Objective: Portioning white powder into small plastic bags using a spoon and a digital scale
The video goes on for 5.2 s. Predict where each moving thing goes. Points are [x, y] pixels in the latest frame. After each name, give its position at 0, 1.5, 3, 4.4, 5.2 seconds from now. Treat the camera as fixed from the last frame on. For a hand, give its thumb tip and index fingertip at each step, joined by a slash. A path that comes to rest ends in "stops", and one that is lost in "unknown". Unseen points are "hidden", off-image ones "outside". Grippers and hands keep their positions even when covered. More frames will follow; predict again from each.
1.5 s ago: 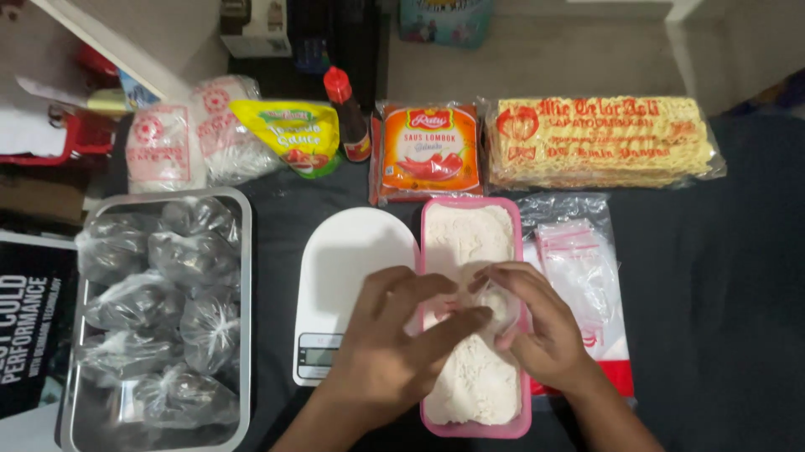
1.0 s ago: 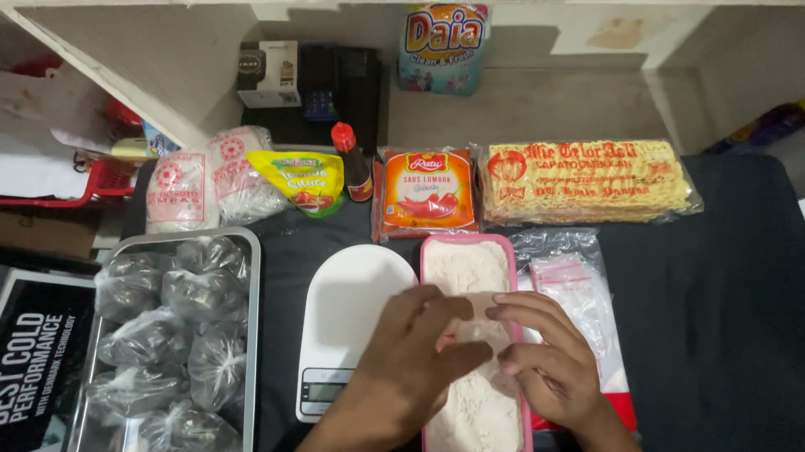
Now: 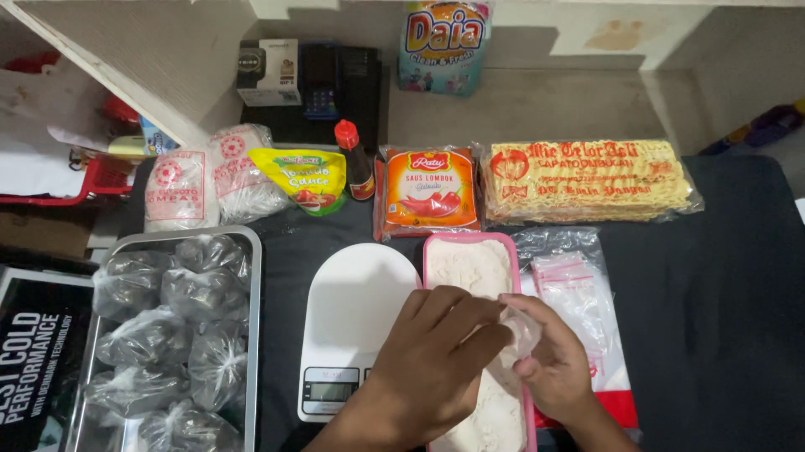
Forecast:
small red plastic spoon: hidden [464, 319] [446, 310] [468, 359] [430, 322]
small clear plastic bag of white powder: [518, 336] [522, 328] [501, 336] [563, 335] [510, 337]
left hand: [472, 343]/[502, 335] [453, 320]/[445, 321] [413, 302]/[404, 325] [458, 359]/[443, 365] [394, 318]/[388, 338]
right hand: [522, 367]/[506, 300] [546, 342]/[500, 301] [505, 354]/[502, 301] [614, 356]/[545, 295] [523, 364]/[504, 301]

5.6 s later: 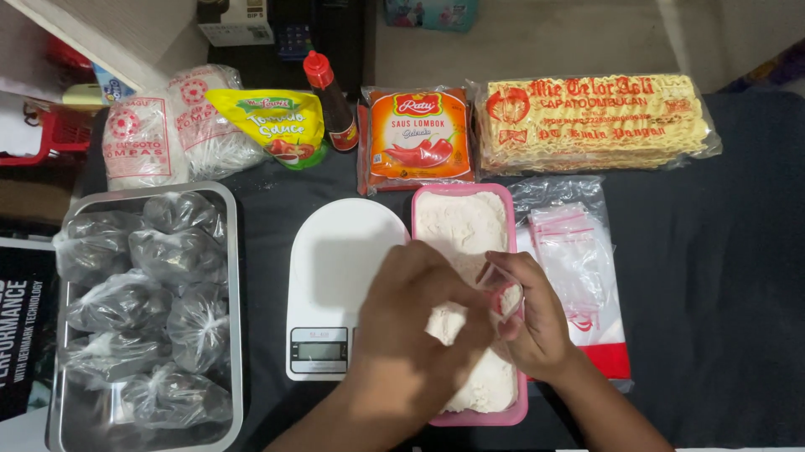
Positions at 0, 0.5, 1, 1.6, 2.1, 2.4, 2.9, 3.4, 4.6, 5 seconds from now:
small red plastic spoon: [491, 296] hidden hidden [486, 276] [455, 298] [435, 296] [403, 280] [478, 291] [510, 310] [455, 306]
small clear plastic bag of white powder: [504, 299] [509, 306] [517, 296] [525, 292] [547, 289] [536, 293] [491, 306] [497, 304] [508, 306] [524, 296]
left hand: [483, 315]/[484, 309] [493, 307]/[496, 299] [487, 303]/[480, 299] [456, 291]/[469, 280] [456, 308]/[438, 311] [418, 292]/[412, 307] [361, 273]/[354, 303] [470, 303]/[471, 298] [492, 324]/[500, 320] [420, 309]/[423, 305]
right hand: [510, 324]/[492, 255] [520, 323]/[491, 258] [525, 320]/[498, 257] [554, 309]/[512, 252] [597, 311]/[536, 254] [554, 320]/[524, 252] [475, 314]/[484, 270] [484, 309]/[493, 270] [496, 309]/[500, 269] [520, 328]/[517, 243]

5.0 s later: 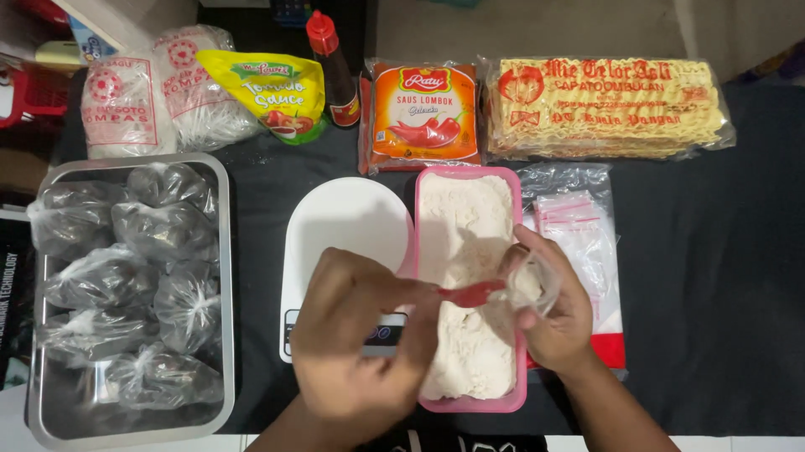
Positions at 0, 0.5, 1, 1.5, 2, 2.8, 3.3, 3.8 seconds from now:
small red plastic spoon: [465, 295] [461, 314] [425, 293] [487, 302] [522, 315] [499, 301] [483, 291] [476, 308]
small clear plastic bag of white powder: [530, 285] [549, 287] [519, 299] [510, 307] [512, 308] [519, 305] [521, 304] [554, 291]
left hand: [428, 297]/[431, 293] [453, 313]/[461, 310] [387, 283]/[379, 313] [460, 303]/[469, 313] [479, 319]/[510, 314] [516, 307]/[514, 303] [451, 309]/[456, 293] [467, 309]/[461, 315]
right hand: [525, 318]/[523, 231] [579, 323]/[528, 247] [528, 331]/[509, 260] [507, 338]/[499, 261] [507, 344]/[496, 267] [515, 343]/[496, 270] [539, 329]/[514, 269] [579, 316]/[543, 254]

